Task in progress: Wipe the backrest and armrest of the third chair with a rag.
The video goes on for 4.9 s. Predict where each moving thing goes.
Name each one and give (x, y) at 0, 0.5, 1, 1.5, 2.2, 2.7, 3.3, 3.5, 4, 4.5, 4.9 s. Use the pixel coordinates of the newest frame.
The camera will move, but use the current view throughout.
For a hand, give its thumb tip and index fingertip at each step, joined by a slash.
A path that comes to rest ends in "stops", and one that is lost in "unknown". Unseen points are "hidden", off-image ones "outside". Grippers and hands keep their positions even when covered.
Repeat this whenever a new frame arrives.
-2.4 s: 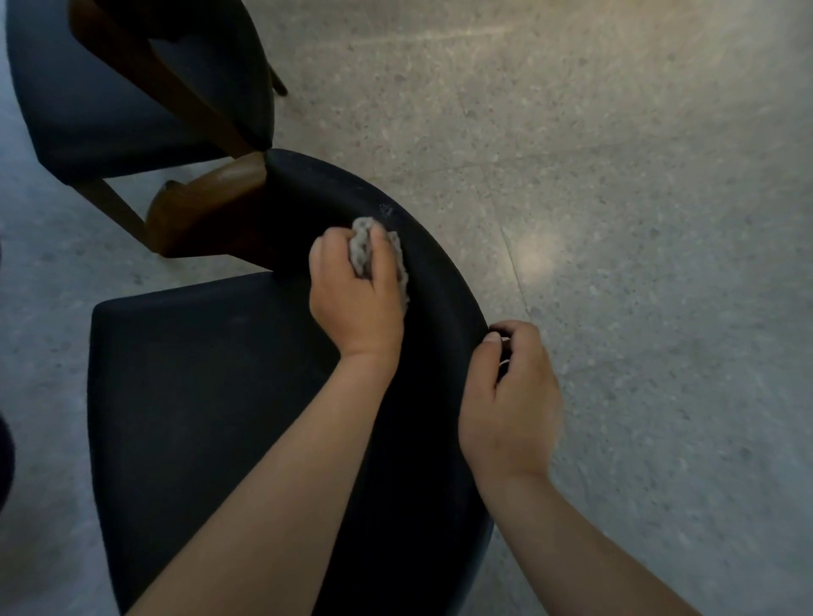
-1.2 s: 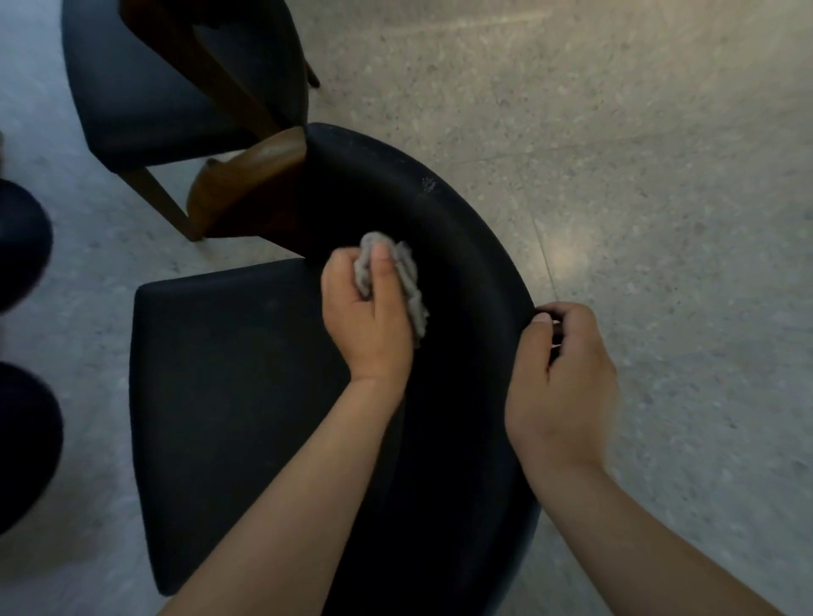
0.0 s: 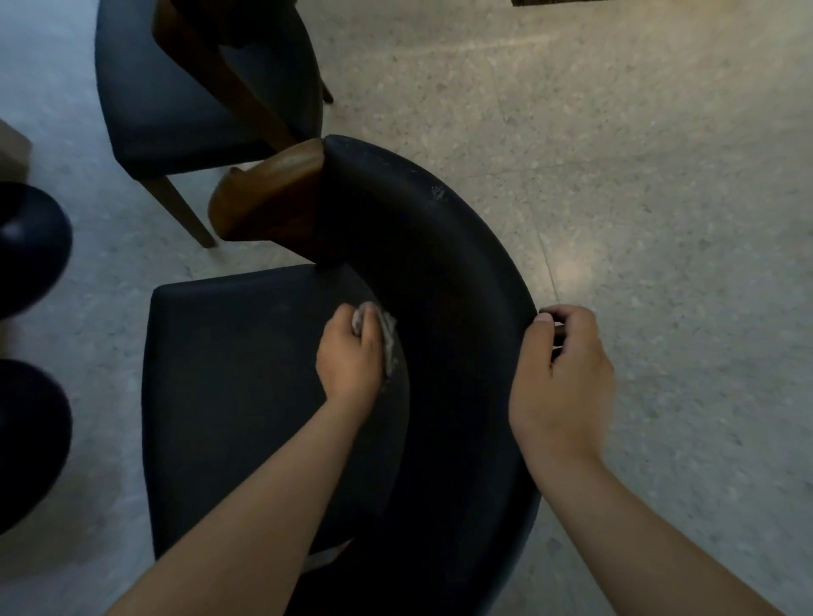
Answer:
gray rag: (377, 335) (464, 242) (418, 232) (391, 294) (404, 258) (430, 181) (382, 237) (379, 279) (411, 185) (393, 210) (365, 273)
left hand: (368, 305)/(371, 333) (483, 224)/(458, 233) (417, 210)/(414, 240) (380, 267)/(385, 295) (388, 226)/(396, 261) (454, 169)/(428, 189) (372, 215)/(383, 246) (357, 253)/(374, 282) (420, 163)/(405, 193) (391, 182)/(391, 215) (343, 254)/(361, 273)
right hand: (547, 315)/(534, 314) (544, 284)/(532, 293) (535, 283)/(527, 287) (538, 284)/(526, 287) (536, 283)/(528, 285) (533, 281)/(528, 288) (530, 283)/(519, 285) (536, 283)/(518, 288) (511, 224)/(505, 227) (506, 224)/(505, 224) (512, 232)/(507, 229)

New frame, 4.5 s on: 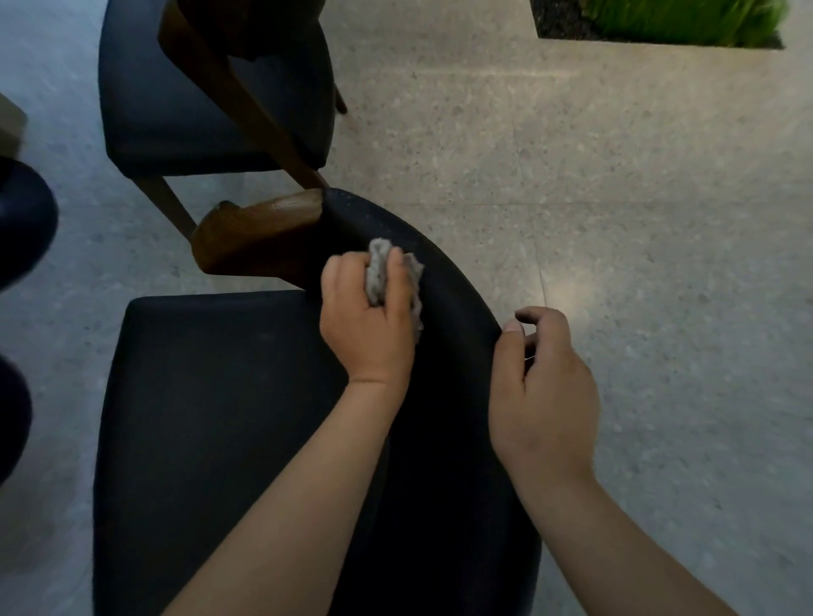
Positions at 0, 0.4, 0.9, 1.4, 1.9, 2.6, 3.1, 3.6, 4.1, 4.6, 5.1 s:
gray rag: (391, 279) (356, 325) (371, 305) (383, 299) (444, 255) (422, 249) (392, 266) (359, 320) (359, 334) (398, 273) (345, 294)
left hand: (392, 250)/(388, 282) (333, 303)/(352, 323) (351, 275)/(360, 302) (380, 289)/(380, 297) (463, 243)/(439, 226) (436, 230)/(414, 240) (389, 244)/(382, 244) (347, 298)/(354, 308) (354, 318)/(358, 325) (402, 246)/(395, 248) (333, 270)/(338, 290)
right hand: (515, 322)/(512, 308) (520, 328)/(514, 314) (516, 328)/(509, 320) (510, 330)/(506, 325) (505, 330)/(504, 322) stops

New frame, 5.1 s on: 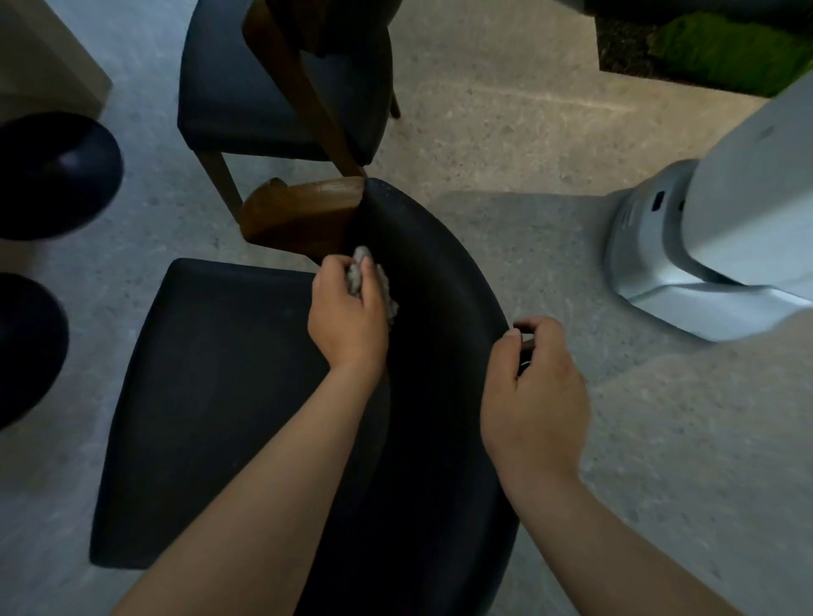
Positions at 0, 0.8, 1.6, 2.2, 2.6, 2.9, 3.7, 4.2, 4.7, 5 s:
gray rag: (368, 278) (357, 307) (409, 220) (382, 225) (360, 268) (357, 276) (412, 183) (348, 213) (393, 191) (373, 223)
left hand: (362, 253)/(363, 274) (355, 277)/(358, 291) (412, 195)/(401, 208) (374, 206)/(373, 218) (349, 252)/(356, 261) (341, 261)/(347, 272) (421, 166)/(399, 168) (339, 189)/(341, 209) (398, 162)/(388, 180) (356, 199)/(366, 216)
right hand: (514, 330)/(510, 323) (510, 325)/(511, 313) (490, 269)/(493, 265) stops

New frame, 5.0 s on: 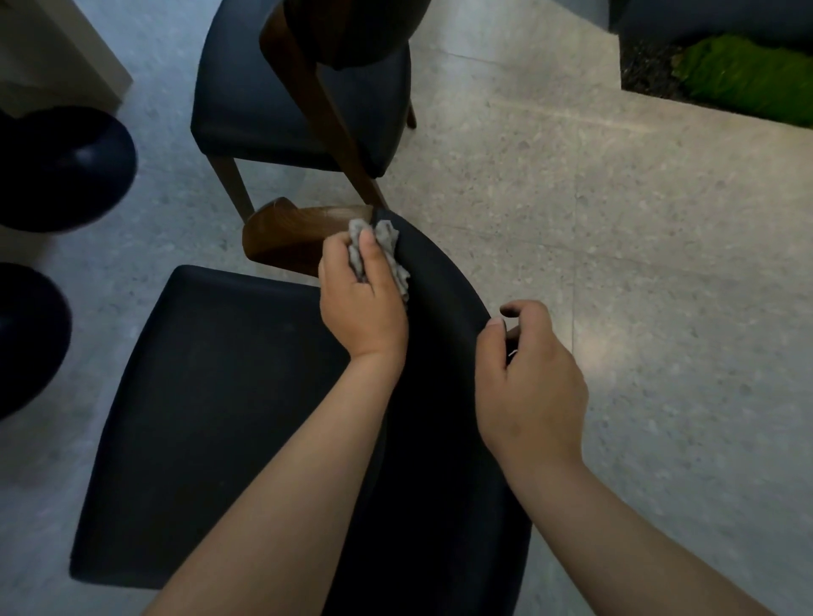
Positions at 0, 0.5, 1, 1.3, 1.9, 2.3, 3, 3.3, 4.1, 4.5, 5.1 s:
gray rag: (379, 255) (359, 286) (356, 295) (362, 351) (429, 307) (386, 324) (355, 299) (356, 363) (319, 210) (260, 218) (335, 261)
left hand: (362, 231)/(372, 247) (339, 272)/(354, 281) (336, 280)/(347, 293) (341, 327)/(351, 343) (423, 290)/(420, 305) (374, 308)/(381, 323) (340, 285)/(346, 298) (335, 340)/(341, 361) (313, 192)/(303, 203) (250, 186)/(255, 210) (340, 252)/(320, 245)
right hand: (493, 318)/(497, 307) (498, 319)/(499, 302) (498, 319)/(502, 301) (498, 316)/(499, 304) (495, 316)/(501, 303) (498, 316)/(505, 301) (501, 318)/(509, 302) (501, 319)/(505, 301) (436, 265)/(465, 249) (438, 268)/(463, 256) (435, 270)/(464, 259)

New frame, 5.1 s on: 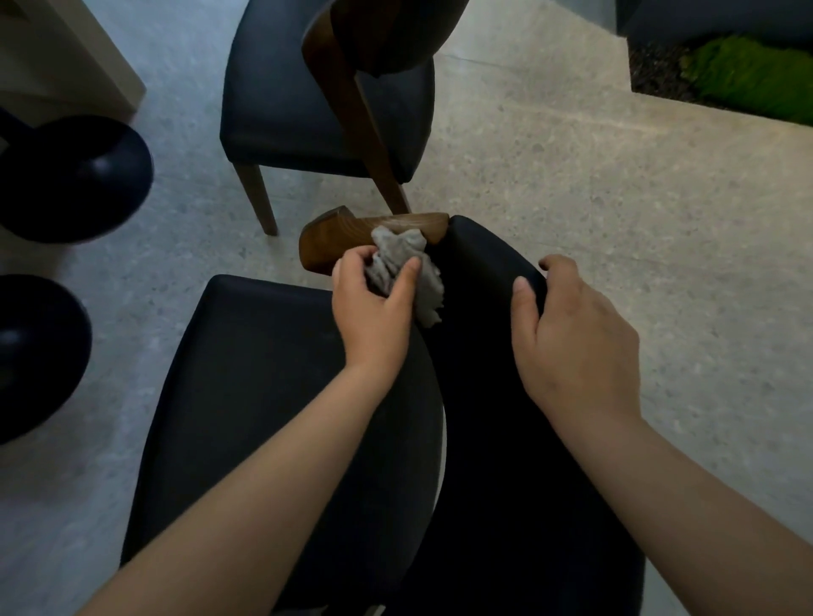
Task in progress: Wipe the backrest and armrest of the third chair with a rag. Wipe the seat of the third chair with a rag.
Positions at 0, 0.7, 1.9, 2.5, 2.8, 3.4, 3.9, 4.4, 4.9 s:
gray rag: (406, 269) (381, 300) (375, 428) hidden hidden hidden (234, 393) (314, 394) (317, 377)
left hand: (413, 260)/(389, 253) (387, 287)/(375, 278) (378, 391)/(358, 372) unknown
right hand: (523, 278)/(543, 265) (525, 279)/(540, 273) (670, 306)/(661, 258) unknown

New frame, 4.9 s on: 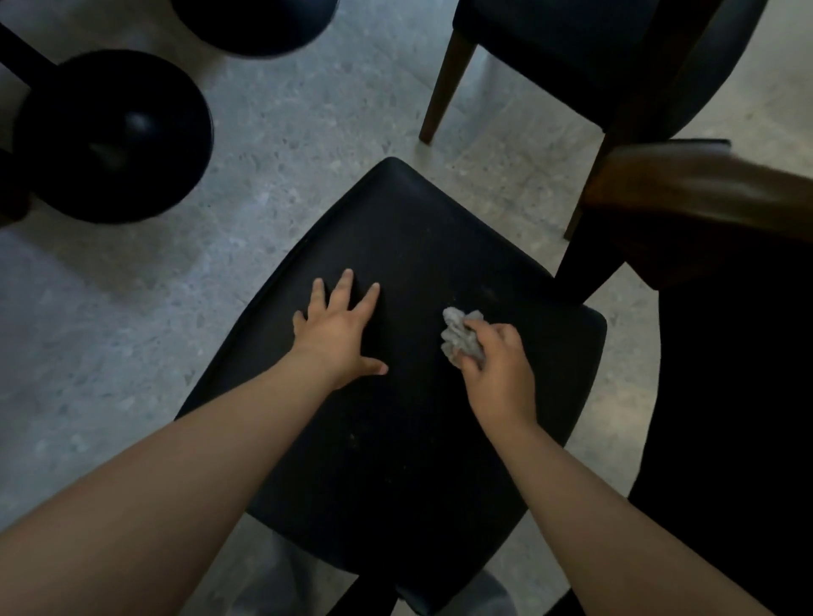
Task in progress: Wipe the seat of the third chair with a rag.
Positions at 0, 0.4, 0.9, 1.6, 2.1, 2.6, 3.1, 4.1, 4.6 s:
gray rag: (461, 337) (596, 327) (502, 375) (560, 355) (557, 335) (503, 368) (492, 359) (528, 280) (526, 273)
left hand: (385, 367)/(375, 279) (393, 391)/(381, 282) stops
right hand: (461, 352)/(468, 313) (605, 336)/(620, 313) (505, 380)/(508, 357) (560, 364)/(577, 345) (556, 342)/(569, 322) (504, 370)/(509, 350) (491, 366)/(499, 341) (525, 278)/(539, 262) (522, 274)/(532, 257)

